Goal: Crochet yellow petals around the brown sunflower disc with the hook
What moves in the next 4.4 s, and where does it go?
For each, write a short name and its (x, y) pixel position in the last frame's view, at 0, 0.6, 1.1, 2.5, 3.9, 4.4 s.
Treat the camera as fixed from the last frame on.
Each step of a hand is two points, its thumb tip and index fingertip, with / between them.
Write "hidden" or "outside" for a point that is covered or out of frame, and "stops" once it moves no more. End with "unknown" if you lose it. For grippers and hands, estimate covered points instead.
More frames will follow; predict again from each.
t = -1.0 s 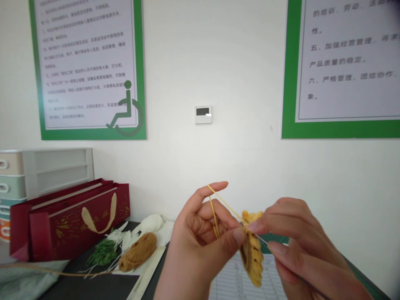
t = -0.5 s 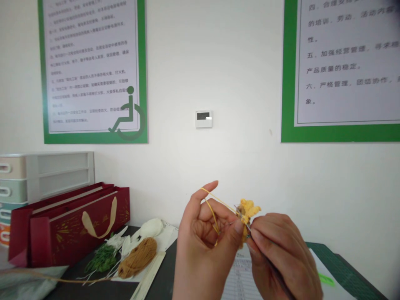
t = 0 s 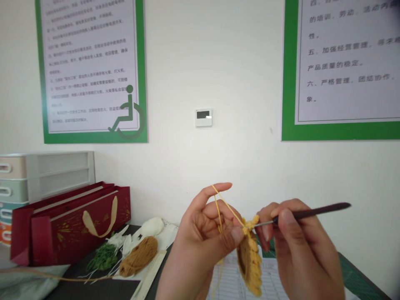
dark-handled crochet hook: (300, 214) (275, 219) hidden (309, 249) (269, 212) (291, 223)
crocheted sunflower with brown disc and yellow petals: (249, 257) (238, 239) (251, 248) (259, 261) (250, 256) (254, 260)
left hand: (250, 226)/(230, 185) (242, 215)/(221, 186) (264, 236)/(242, 194) (260, 245)/(247, 201) (257, 227)/(240, 201) (266, 236)/(248, 205)
right hand: (282, 211)/(272, 227) (256, 215)/(257, 227) unknown

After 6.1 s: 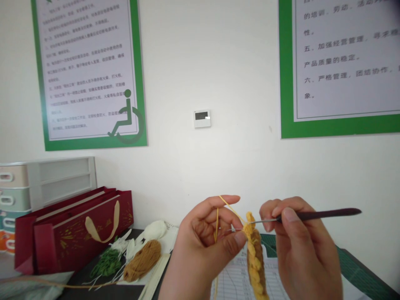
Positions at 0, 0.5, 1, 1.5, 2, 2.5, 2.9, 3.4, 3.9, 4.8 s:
dark-handled crochet hook: (304, 216) (306, 217) (327, 244) (323, 225) (306, 218) (285, 214) (268, 253) (282, 228) (286, 222) (309, 237)
crocheted sunflower with brown disc and yellow petals: (256, 258) (254, 262) (254, 262) (256, 264) (260, 268) (266, 269) (248, 247) (262, 258) (258, 271) (252, 270)
left hand: (258, 231)/(238, 200) (262, 238)/(241, 201) (263, 239)/(242, 199) (264, 241)/(242, 197) (267, 246)/(237, 189) (261, 240)/(200, 172) (254, 228)/(194, 174) (263, 241)/(209, 179) (258, 237)/(208, 179) (246, 228)/(209, 184)
right hand: (284, 207)/(274, 221) (283, 211)/(275, 227) (286, 223)/(284, 240) (290, 217)/(283, 233) (283, 210)/(280, 231) (271, 210)/(268, 233) (253, 238)/(255, 241) (269, 231)/(262, 230) (277, 227)/(271, 227) (287, 242)/(278, 235)

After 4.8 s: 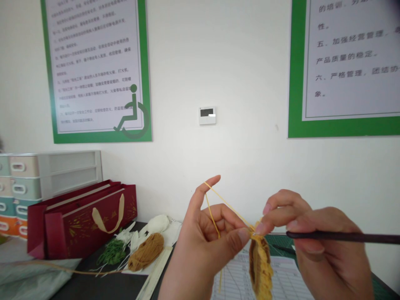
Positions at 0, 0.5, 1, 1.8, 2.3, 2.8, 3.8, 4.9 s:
dark-handled crochet hook: (325, 236) (269, 242) (276, 252) (285, 210) (294, 257) (304, 215) (332, 230) (306, 224)
crocheted sunflower with brown disc and yellow petals: (261, 267) (260, 254) (254, 236) (257, 250) (270, 252) (259, 262) (263, 264) (271, 261)
left hand: (256, 225)/(216, 180) (257, 222)/(214, 179) (256, 212)/(206, 175) (254, 213)/(213, 173) (279, 240)/(245, 189) (262, 230)/(236, 181) (270, 252)/(247, 188) (280, 241)/(239, 178)
right hand: (300, 241)/(291, 233) (275, 238)/(271, 253) (262, 229)/(264, 238) (272, 206)/(268, 226) (275, 243)/(280, 252) (304, 212)/(293, 225) (320, 229)/(304, 229) (285, 225)/(281, 222)

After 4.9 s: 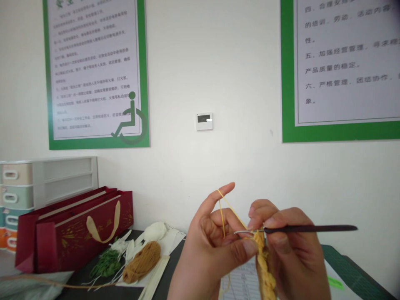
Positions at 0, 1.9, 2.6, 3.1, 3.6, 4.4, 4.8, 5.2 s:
dark-handled crochet hook: (296, 229) (258, 249) (275, 259) (279, 213) (278, 214) (278, 217) (282, 226) (268, 244)
crocheted sunflower with brown disc and yellow petals: (264, 267) (248, 258) (248, 245) (257, 256) (261, 263) (259, 265) (261, 269) (259, 270)
left hand: (272, 247)/(234, 184) (249, 228)/(233, 199) (249, 217)/(222, 188) (253, 221)/(230, 192) (264, 239)/(248, 198) (266, 238)/(240, 197) (269, 243)/(234, 188) (267, 252)/(248, 202)
right hand: (277, 231)/(273, 228) (260, 244)/(259, 261) (258, 237)/(256, 245) (270, 209)/(268, 229) unknown

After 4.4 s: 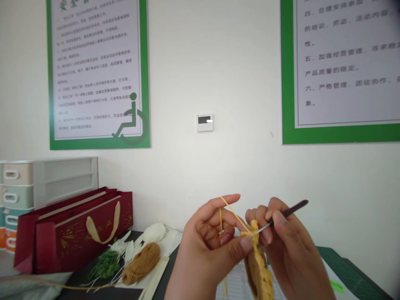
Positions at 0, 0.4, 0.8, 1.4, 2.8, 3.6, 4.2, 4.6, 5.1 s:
dark-handled crochet hook: (277, 218) (282, 228) (267, 246) (297, 239) (303, 221) (262, 247) (258, 249) (320, 232) (282, 223)
crocheted sunflower with brown disc and yellow petals: (258, 267) (260, 270) (258, 272) (255, 267) (255, 269) (252, 259) (247, 234) (253, 253) (262, 263)
left hand: (266, 240)/(240, 198) (268, 245)/(233, 190) (266, 254)/(248, 203) (265, 239)/(243, 201) (252, 228)/(238, 198) (251, 229)/(238, 200) (251, 221)/(226, 191) (248, 225)/(232, 193) (257, 226)/(241, 199)
right hand: (278, 213)/(271, 230) (273, 223)/(272, 238) (268, 249)/(276, 260) (266, 232)/(270, 237) (289, 228)/(280, 225) (265, 243)/(261, 260) (251, 242)/(251, 254) (288, 224)/(279, 226) (277, 221)/(272, 232)

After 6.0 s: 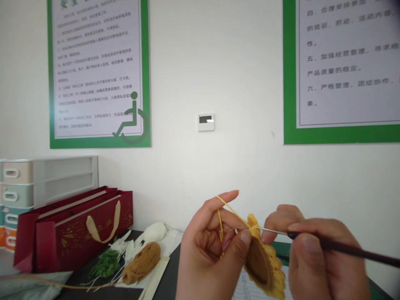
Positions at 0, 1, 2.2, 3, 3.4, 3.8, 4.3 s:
dark-handled crochet hook: (328, 244) hidden (327, 231) (322, 226) (333, 236) (316, 278) (315, 262)
crocheted sunflower with brown disc and yellow petals: (262, 260) (271, 252) (266, 268) (269, 269) (264, 266) (263, 265) (257, 247)
left hand: (254, 225)/(236, 193) (277, 247)/(248, 195) (261, 230)/(236, 192) (265, 232)/(238, 194) (263, 230)/(238, 194) (260, 232)/(236, 196) (255, 225)/(220, 191)

